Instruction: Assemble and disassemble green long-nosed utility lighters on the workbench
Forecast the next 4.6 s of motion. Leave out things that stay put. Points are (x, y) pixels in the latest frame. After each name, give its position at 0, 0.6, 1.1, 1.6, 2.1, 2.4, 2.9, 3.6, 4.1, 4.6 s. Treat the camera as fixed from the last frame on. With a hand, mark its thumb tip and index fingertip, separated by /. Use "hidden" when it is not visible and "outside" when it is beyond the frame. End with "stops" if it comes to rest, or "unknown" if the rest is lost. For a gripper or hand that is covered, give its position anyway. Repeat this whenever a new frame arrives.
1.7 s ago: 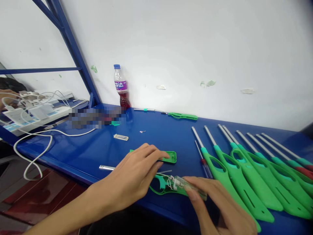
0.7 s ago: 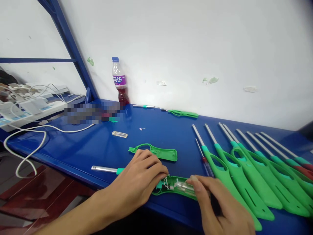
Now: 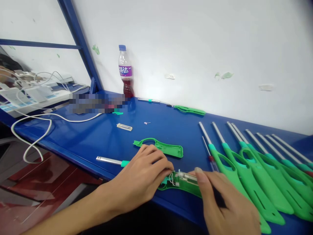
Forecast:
right hand: (197, 174)/(193, 177) (196, 174)/(192, 176) (194, 176)/(188, 177) (193, 179)/(186, 180) (192, 179)/(185, 178) (188, 180)/(187, 175) (193, 181)/(189, 175) (193, 184)/(185, 176) (193, 187)/(185, 177) (192, 181)/(189, 176)

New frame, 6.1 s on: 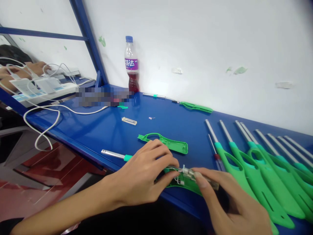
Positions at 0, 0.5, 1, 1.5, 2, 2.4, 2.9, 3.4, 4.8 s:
green long-nosed lighter body: (171, 180) (169, 178) (169, 176) (169, 176) (167, 175) stops
clear lighter fuel tank: (199, 178) (197, 177) (196, 178) (196, 179) (194, 182) (191, 178) (186, 176) (185, 176) (183, 176)
left hand: (178, 173)/(178, 171) (166, 169)/(176, 165) (170, 180)/(172, 170) (169, 180)/(172, 174) (168, 177)/(170, 174) (165, 178)/(168, 174) (166, 176)/(170, 174) (165, 177)/(169, 174) (157, 181)/(171, 179)
right hand: (200, 179)/(197, 174) (197, 177)/(195, 173) (197, 177)/(196, 173) (197, 178)/(194, 171) (190, 182)/(189, 174) (195, 185)/(186, 173) (197, 184)/(185, 173) (195, 182)/(186, 173) (194, 182)/(187, 170)

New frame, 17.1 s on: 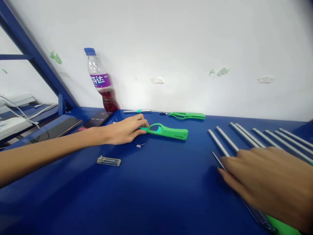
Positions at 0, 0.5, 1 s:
left hand: (146, 131)/(148, 130) (145, 131)/(148, 129) (143, 144)/(142, 146)

